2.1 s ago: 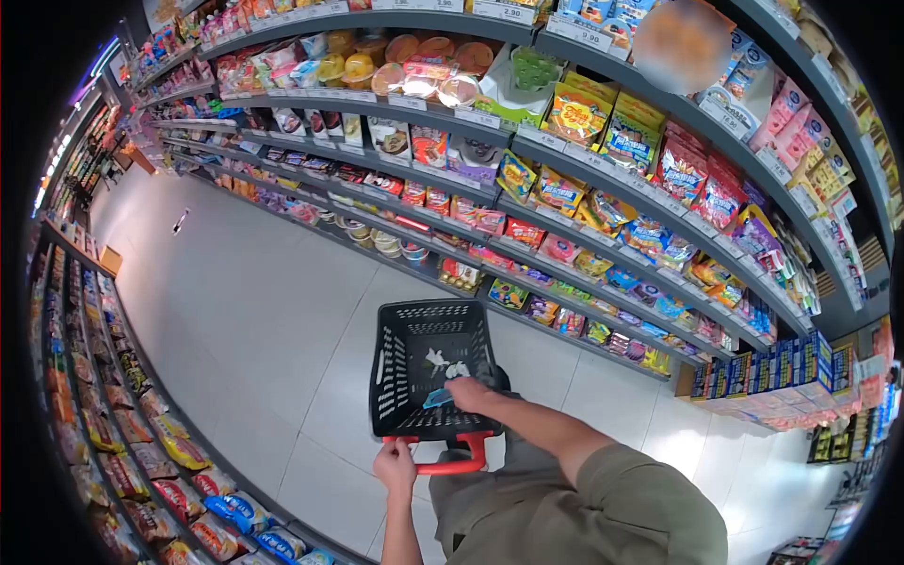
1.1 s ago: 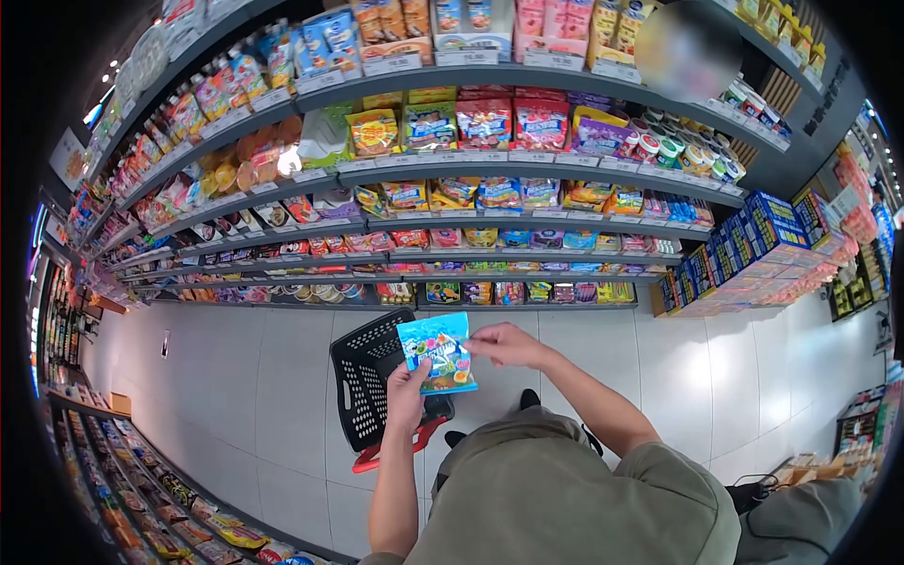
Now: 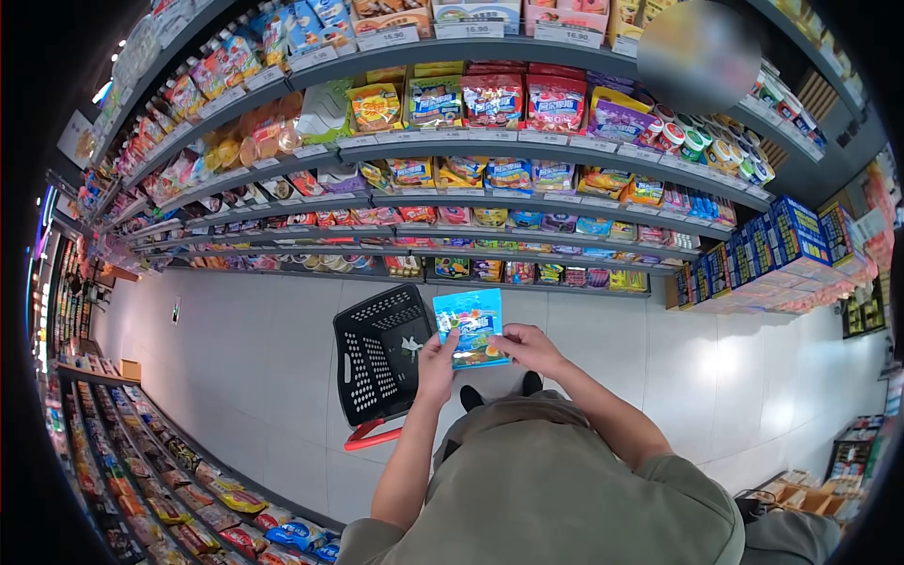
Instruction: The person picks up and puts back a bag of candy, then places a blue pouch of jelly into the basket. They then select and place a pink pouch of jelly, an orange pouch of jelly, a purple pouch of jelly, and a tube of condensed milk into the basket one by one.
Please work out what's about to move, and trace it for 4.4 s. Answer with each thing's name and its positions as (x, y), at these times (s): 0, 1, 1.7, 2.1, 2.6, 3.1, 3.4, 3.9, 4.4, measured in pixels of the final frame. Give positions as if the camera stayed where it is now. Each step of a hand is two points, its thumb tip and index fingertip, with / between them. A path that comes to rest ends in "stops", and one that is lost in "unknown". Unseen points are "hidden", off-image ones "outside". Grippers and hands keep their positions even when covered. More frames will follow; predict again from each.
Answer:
blue candy bag: (470, 329) (494, 241) (503, 223) (473, 250) (460, 227) (454, 219) (466, 211) (491, 181) (470, 173)
left hand: (453, 332)/(463, 329) (394, 410)/(390, 412) (399, 419)/(397, 426) stops
right hand: (491, 342)/(495, 349) (504, 258)/(505, 267) (506, 242)/(507, 246) (482, 264)/(486, 269) (470, 238)/(470, 244) (464, 231)/(463, 237) (474, 224)/(476, 228) (496, 177)/(496, 185) (481, 166)/(485, 173)

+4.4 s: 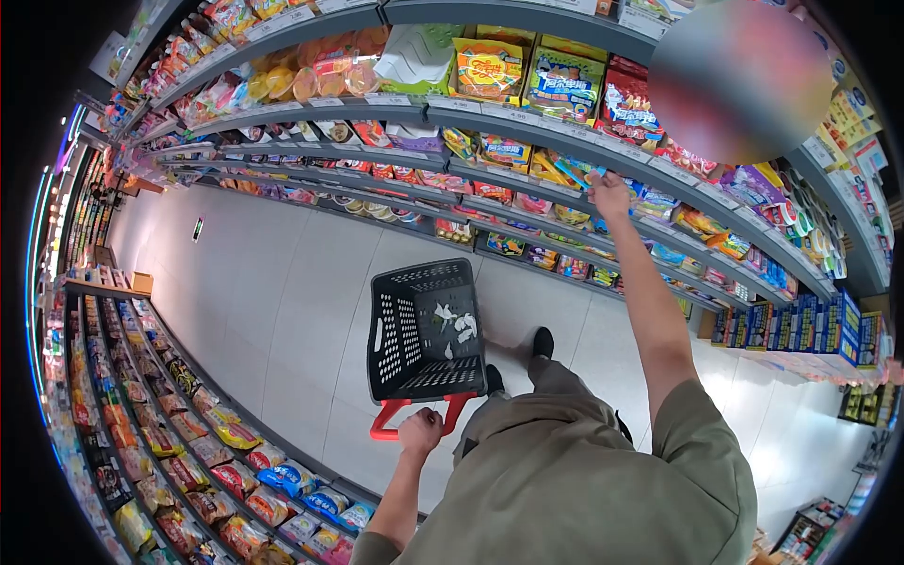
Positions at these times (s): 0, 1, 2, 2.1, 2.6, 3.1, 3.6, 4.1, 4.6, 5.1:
black shopping basket with red handle: (427, 332) (423, 332) (420, 334) (419, 334) (422, 343) (420, 351) (443, 374) (462, 405) (443, 403) (388, 372)
blue candy bag: (576, 174) (583, 174) (558, 164) (562, 164) (556, 159) stops
left hand: (436, 414)/(431, 421) (434, 412)/(430, 419) (433, 413)/(431, 418) (434, 413)/(431, 418) (436, 414)/(431, 417) (450, 409)/(445, 410) (467, 422)/(464, 422) (483, 460)/(483, 466) (475, 459)/(477, 466) (419, 421)/(424, 426)
right hand: (590, 171)/(590, 177) (583, 161)/(584, 160) (570, 172)/(580, 176) (572, 173)/(582, 178) (537, 311)/(540, 320) (481, 406)/(471, 389) (477, 432)/(472, 418) (517, 449)/(522, 434) (508, 458)/(510, 443) (453, 416)/(456, 408)

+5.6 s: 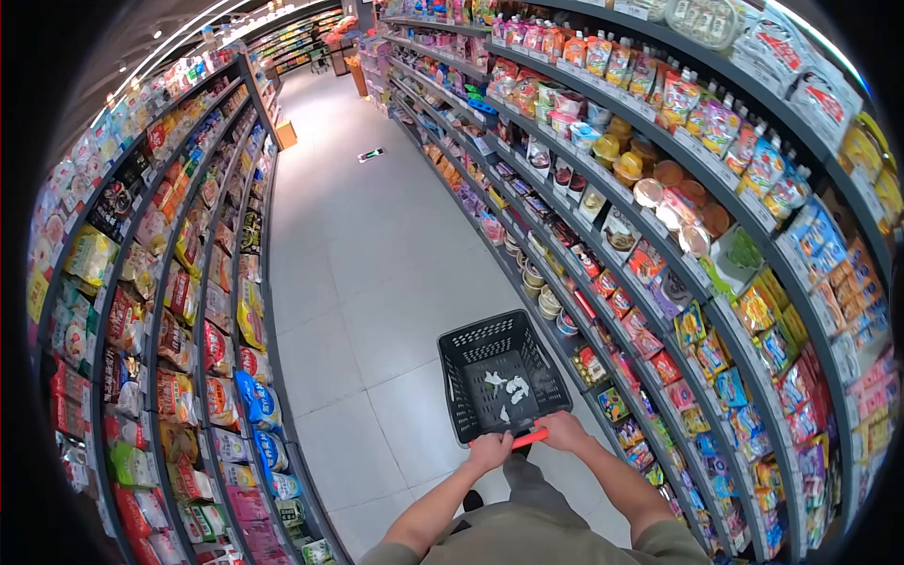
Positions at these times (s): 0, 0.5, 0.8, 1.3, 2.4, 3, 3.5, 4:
black shopping basket with red handle: (501, 379) (491, 321) (477, 302) (438, 253) (425, 188) (408, 168) (405, 165) (400, 168)
left hand: (510, 434)/(505, 447) (503, 366)/(499, 385) (494, 340)/(490, 359) (442, 286)/(438, 302) (422, 207)/(418, 222) (387, 186)/(383, 195) (358, 164)/(361, 176) (367, 143)/(365, 153)
right hand: (539, 437)/(542, 431) (533, 365)/(532, 359) (520, 343)/(521, 339) (467, 297)/(474, 293) (445, 214)/(448, 215) (399, 196)/(407, 197) (360, 180)/(368, 180) (431, 270)/(432, 283)

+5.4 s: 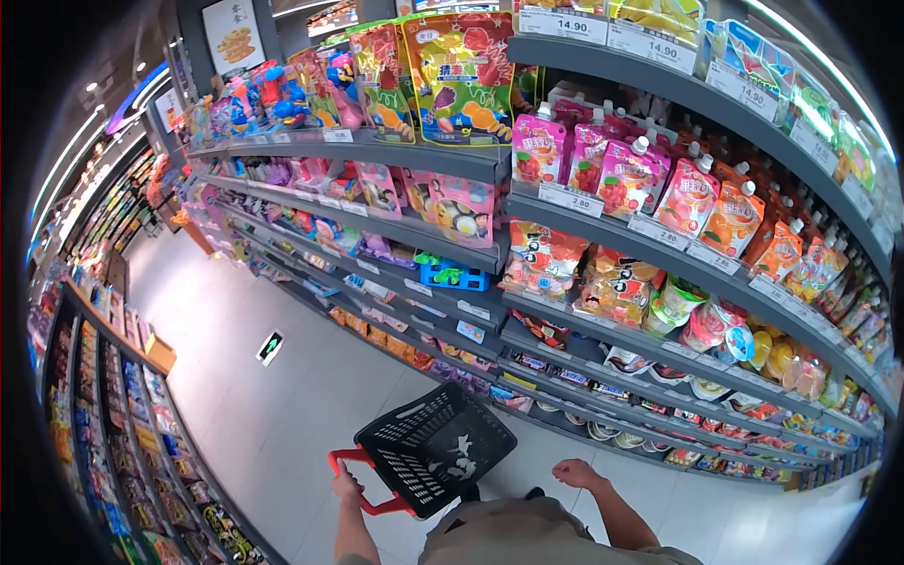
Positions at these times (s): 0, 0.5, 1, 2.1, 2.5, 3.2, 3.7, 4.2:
black shopping basket with red handle: (435, 448) (406, 431) (397, 424) (404, 428) (405, 428) (401, 428) (400, 421) (400, 421)
magenta jelly pouch: (538, 148) (538, 148) (538, 148) (534, 149) (530, 151) (546, 144) (479, 390) (538, 417)
left hand: (338, 458)/(349, 475) (312, 422)/(320, 442) (308, 431)/(318, 449) (311, 428)/(320, 446) (312, 427)/(321, 444) (295, 419)/(294, 426) (439, 405)/(462, 384) (519, 456)/(529, 419)
right hand: (552, 471)/(553, 471) (524, 442)/(525, 437) (521, 353)/(516, 337) (536, 138)/(556, 123) (530, 152)/(548, 135) (557, 150)/(570, 149) (485, 364)/(488, 370) (552, 393)/(547, 404)

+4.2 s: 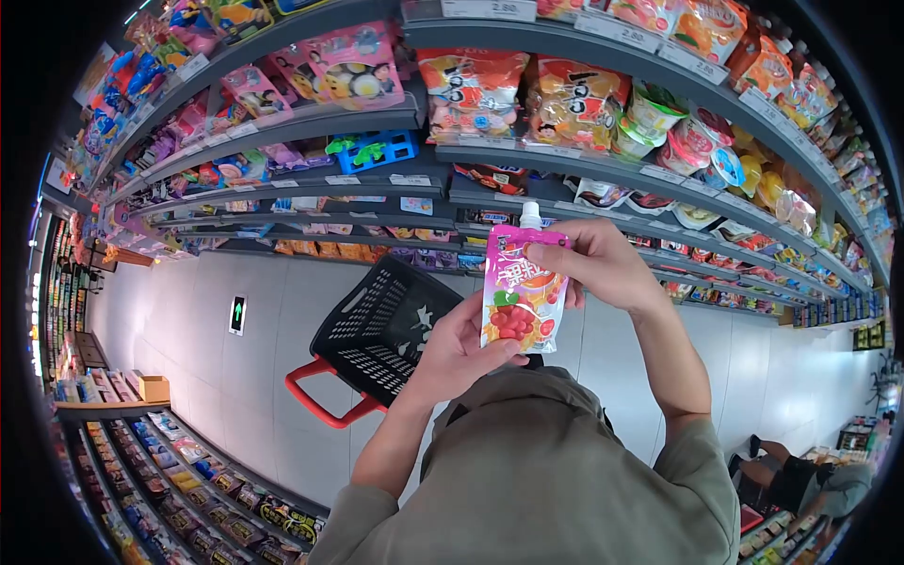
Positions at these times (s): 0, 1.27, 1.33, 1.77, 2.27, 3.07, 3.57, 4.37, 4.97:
black shopping basket with red handle: (388, 329) (375, 337) (377, 336) (365, 325) (372, 322) (371, 316) (371, 347) (419, 384) (430, 383)
magenta jelly pouch: (524, 287) (445, 332) (436, 325) (408, 298) (399, 288) (440, 382) stops
left hand: (516, 346)/(513, 291) (321, 388)/(312, 388) (326, 395)/(315, 393) (329, 389)/(317, 402) (335, 375)/(334, 391) (378, 415)/(361, 408) (419, 409)/(401, 410) (495, 400)/(479, 407) (511, 390)/(502, 406)
right hand: (534, 250)/(531, 266) (446, 331)/(463, 322) (436, 323)/(453, 316) (405, 300)/(415, 296) (401, 291)/(405, 285) (443, 323)/(449, 325) (568, 425)/(568, 432) (628, 375)/(623, 376) (642, 335)/(637, 336)

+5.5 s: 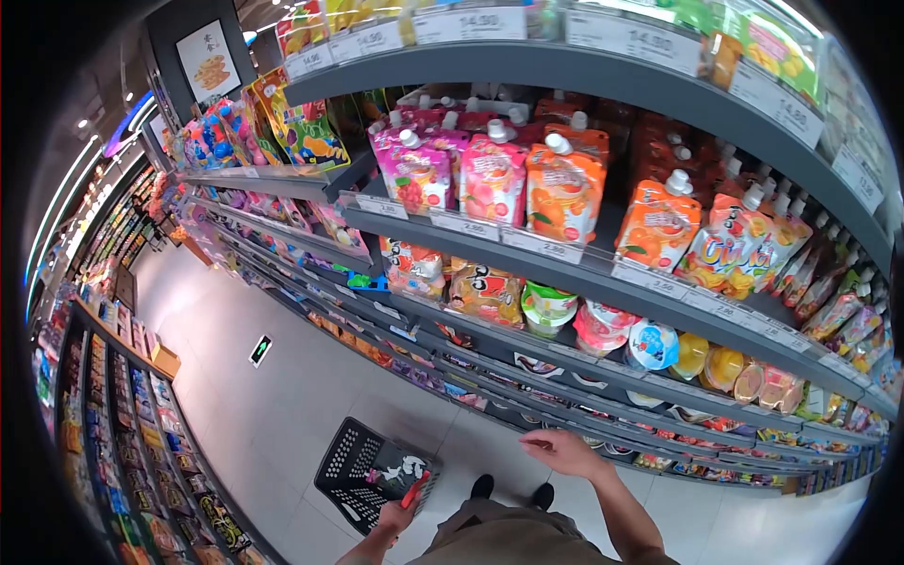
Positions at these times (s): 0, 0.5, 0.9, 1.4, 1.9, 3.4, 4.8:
black shopping basket with red handle: (376, 477) (382, 488) (362, 477) (359, 472) (358, 472) (361, 474) (323, 473)
pink peach jelly pouch: (492, 179) (492, 179) (492, 179) (483, 181) (475, 184) (445, 439) (365, 450)
left hand: (419, 499)/(409, 511) (437, 515)/(429, 520) (418, 514)/(407, 518) (409, 514)/(402, 517) (409, 515)/(399, 519) (403, 498)/(396, 490) (355, 513)/(355, 515)
right hand: (528, 449)/(525, 440) (551, 400)/(539, 374) (478, 178)/(502, 140) (490, 175)/(514, 152) (467, 185)/(503, 157) (452, 422)/(439, 401) (355, 444)/(361, 442)

